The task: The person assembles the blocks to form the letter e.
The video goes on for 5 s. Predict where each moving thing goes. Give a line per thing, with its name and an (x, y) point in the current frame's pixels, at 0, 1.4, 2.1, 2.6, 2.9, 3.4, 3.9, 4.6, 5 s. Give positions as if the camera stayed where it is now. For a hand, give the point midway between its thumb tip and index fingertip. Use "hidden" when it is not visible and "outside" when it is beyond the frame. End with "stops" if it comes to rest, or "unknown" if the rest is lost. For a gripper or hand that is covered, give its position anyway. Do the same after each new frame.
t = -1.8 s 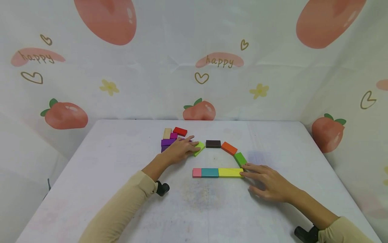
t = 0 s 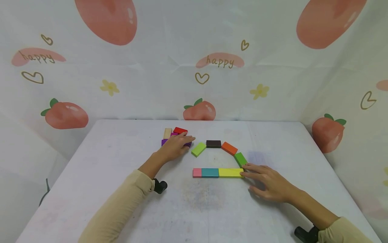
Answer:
purple rectangular block: (186, 144) (186, 147) (185, 157) (185, 160) (186, 163) (189, 163) stops
left hand: (190, 145) (181, 149) (181, 160) (182, 164) (183, 167) (186, 168) stops

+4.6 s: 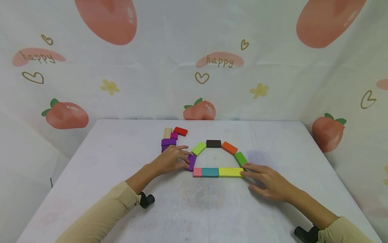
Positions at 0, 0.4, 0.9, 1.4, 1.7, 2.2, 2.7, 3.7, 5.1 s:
purple rectangular block: (169, 142) (169, 142) (169, 142) (169, 142) (169, 142) (171, 142) (178, 144) (180, 148) (177, 162)
left hand: (188, 166) (188, 166) (188, 166) (177, 149) (167, 147) (168, 149) (175, 151) (176, 151) (174, 166)

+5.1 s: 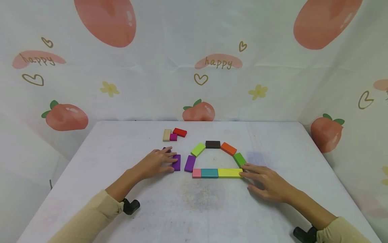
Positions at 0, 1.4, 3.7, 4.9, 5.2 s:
purple rectangular block: (176, 163) (184, 183) (189, 181) stops
left hand: (174, 167) (181, 190) (186, 188) (186, 188) (184, 180)

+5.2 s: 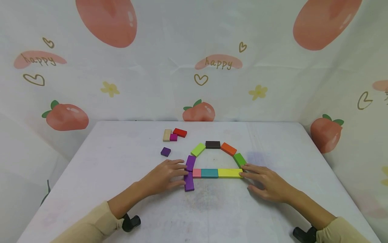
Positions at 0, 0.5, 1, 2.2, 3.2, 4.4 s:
plain wooden block: (167, 135) (167, 135) (167, 135) (157, 142) (154, 156) (170, 184)
left hand: (184, 180) (170, 150) (166, 137) (152, 148) (149, 161) (164, 187)

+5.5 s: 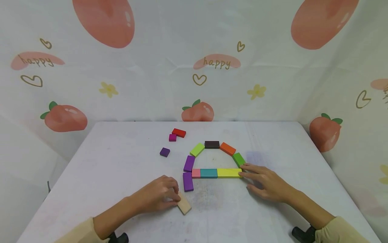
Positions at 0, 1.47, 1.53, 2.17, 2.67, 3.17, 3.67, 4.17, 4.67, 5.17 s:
plain wooden block: (183, 203) (199, 203) (199, 203) (200, 201) stops
left hand: (177, 204) (194, 205) (194, 204) (195, 203) (194, 202) (194, 202) (194, 202) (189, 176) (177, 146) (177, 136)

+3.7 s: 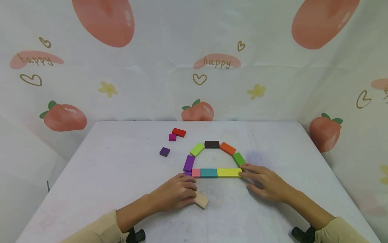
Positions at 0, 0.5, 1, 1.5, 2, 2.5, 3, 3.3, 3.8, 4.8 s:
red block: (179, 132) (179, 132) (179, 132) (179, 132) (179, 132) (184, 135) (187, 137) (186, 136) (189, 141) (216, 180)
left hand: (194, 202) (189, 176) (177, 145) (177, 136) (178, 136) (183, 138) (186, 138) (185, 138) (188, 144) (215, 185)

